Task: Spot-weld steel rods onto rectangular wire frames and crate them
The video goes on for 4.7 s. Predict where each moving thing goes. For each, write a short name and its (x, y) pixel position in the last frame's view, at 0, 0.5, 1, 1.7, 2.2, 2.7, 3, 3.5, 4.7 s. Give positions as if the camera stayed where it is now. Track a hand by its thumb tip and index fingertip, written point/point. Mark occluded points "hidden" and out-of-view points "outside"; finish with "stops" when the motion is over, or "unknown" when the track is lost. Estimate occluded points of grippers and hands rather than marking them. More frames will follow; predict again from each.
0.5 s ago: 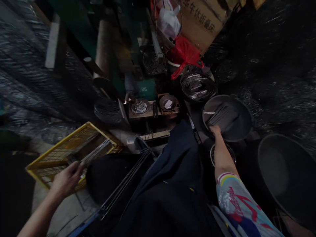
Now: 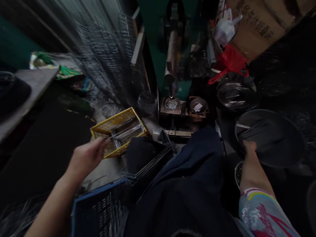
rectangular wire frame: (141, 139) (142, 147) (164, 159) (162, 148) (171, 147) (173, 142) (175, 140) (173, 137) (167, 85)
straight steel rod: hidden (261, 131) (231, 132) (177, 142) (168, 143) (172, 140) (175, 138) (174, 135) (168, 85)

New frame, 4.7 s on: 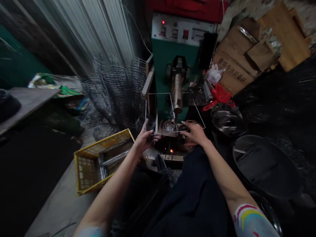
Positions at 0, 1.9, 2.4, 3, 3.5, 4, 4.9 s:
rectangular wire frame: (173, 113) (173, 149) (181, 149) (190, 149) (182, 149) (179, 143) (170, 134)
straight steel rod: (173, 113) (175, 149) (182, 154) (190, 160) (182, 149) hidden hidden
short steel pin: hidden hidden hidden hidden (228, 168) (186, 143) (173, 134)
right hand: (181, 133)/(181, 121) (242, 182)/(235, 174) (251, 201)/(251, 200) (267, 214)/(266, 207) (228, 167)/(227, 170) (186, 143)/(186, 148) (174, 133)/(175, 137)

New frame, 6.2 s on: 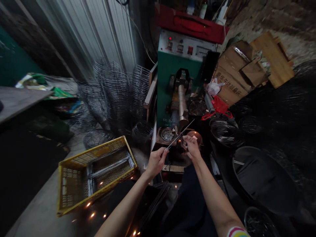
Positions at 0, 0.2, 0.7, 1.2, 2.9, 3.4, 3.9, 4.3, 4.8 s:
rectangular wire frame: (180, 137) (180, 137) (176, 138) (180, 149) hidden hidden hidden hidden hidden
rectangular wire frame: hidden hidden hidden hidden hidden hidden (194, 209) (179, 220) (179, 203)
straight steel rod: hidden hidden hidden hidden hidden hidden hidden (259, 191) (218, 193)
left hand: (167, 150)/(169, 153) (168, 149)/(169, 152) (167, 148)/(169, 150) (165, 159)/(163, 163) (127, 199)/(122, 204) unknown

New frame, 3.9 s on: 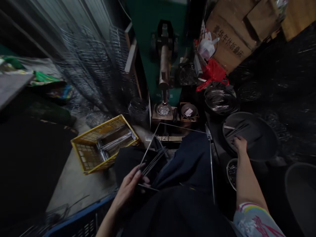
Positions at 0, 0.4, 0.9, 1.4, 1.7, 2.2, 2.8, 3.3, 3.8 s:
rectangular wire frame: (178, 159) (165, 167) (162, 154) (163, 153) (162, 152) (171, 150) (167, 143) (170, 141) (170, 138)
straight steel rod: hidden (238, 144) (194, 145) (189, 146) (189, 145) (154, 149) (167, 142) (170, 139) (169, 135)
left hand: (143, 172)/(145, 164) (127, 193)/(128, 177) (133, 182)/(130, 167) (133, 181)/(129, 166) (132, 181)/(129, 166) (140, 177)/(136, 162) (137, 173)/(132, 159) (139, 172)/(133, 158) (142, 168)/(135, 155)
right hand: (234, 137)/(235, 135) (234, 146)/(237, 140) (199, 170)/(195, 152) (193, 170)/(188, 155) (192, 170)/(188, 155) (161, 180)/(154, 163) (173, 177)/(166, 159) (177, 175)/(169, 157) (176, 170)/(169, 153)

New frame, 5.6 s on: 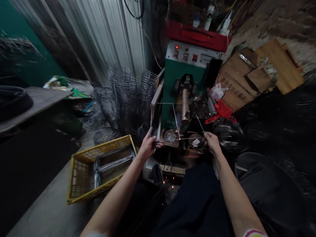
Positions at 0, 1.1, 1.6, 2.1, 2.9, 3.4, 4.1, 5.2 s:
rectangular wire frame: (177, 121) (183, 158) (189, 159) (182, 159) (182, 159) (179, 151) (177, 142) (175, 139)
straight steel rod: (176, 121) hidden (189, 172) (186, 169) (181, 163) hidden hidden hidden
short steel pin: hidden hidden hidden hidden (202, 162) (182, 151) (179, 142) (178, 138)
right hand: (204, 133)/(202, 133) (250, 196)/(247, 190) (256, 224)/(256, 226) unknown

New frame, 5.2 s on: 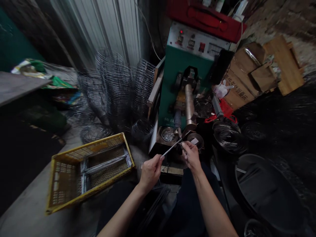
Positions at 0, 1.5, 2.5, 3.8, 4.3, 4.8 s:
rectangular wire frame: (177, 144) (184, 141) hidden hidden hidden hidden
rectangular wire frame: hidden hidden hidden hidden (184, 185) (184, 227)
left hand: (163, 159)/(163, 163) (168, 154)/(167, 159) (71, 199)/(72, 208) unknown
right hand: (182, 143)/(183, 147) (185, 171)/(186, 177) (206, 180)/(209, 181) (247, 188)/(250, 191) unknown

